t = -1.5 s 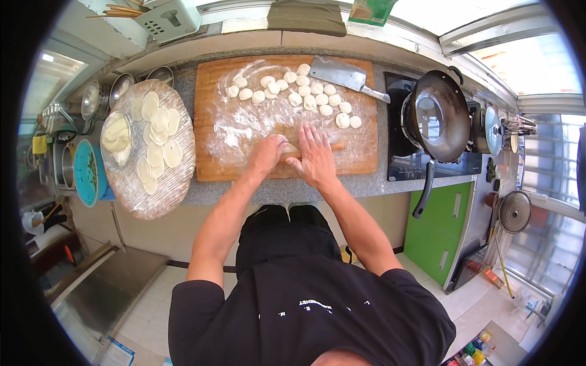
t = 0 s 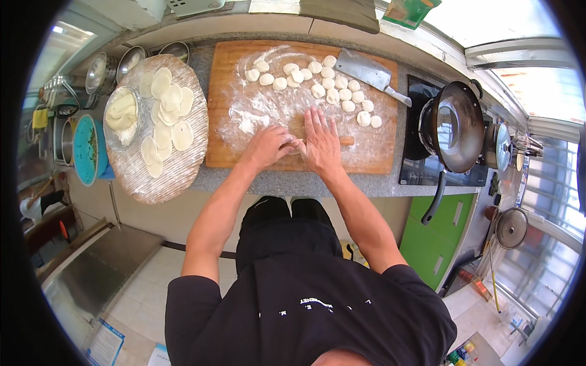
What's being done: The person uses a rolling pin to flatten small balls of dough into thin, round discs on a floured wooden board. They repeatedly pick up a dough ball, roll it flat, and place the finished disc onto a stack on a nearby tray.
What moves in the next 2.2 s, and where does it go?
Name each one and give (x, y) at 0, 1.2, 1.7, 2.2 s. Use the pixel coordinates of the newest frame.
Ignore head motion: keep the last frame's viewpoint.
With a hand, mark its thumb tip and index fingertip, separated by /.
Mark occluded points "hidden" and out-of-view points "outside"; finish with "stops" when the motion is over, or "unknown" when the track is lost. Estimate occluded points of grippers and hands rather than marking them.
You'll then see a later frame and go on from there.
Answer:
wooden rolling pin: (309, 142) (309, 159) stops
flat round dough disc: (294, 144) (265, 133) (160, 141) hidden
left hand: (292, 150)/(291, 140) (259, 130)/(264, 126) (163, 131)/(155, 128) (252, 84)/(245, 74)
right hand: (290, 140)/(309, 109) (312, 166)/(314, 153) stops

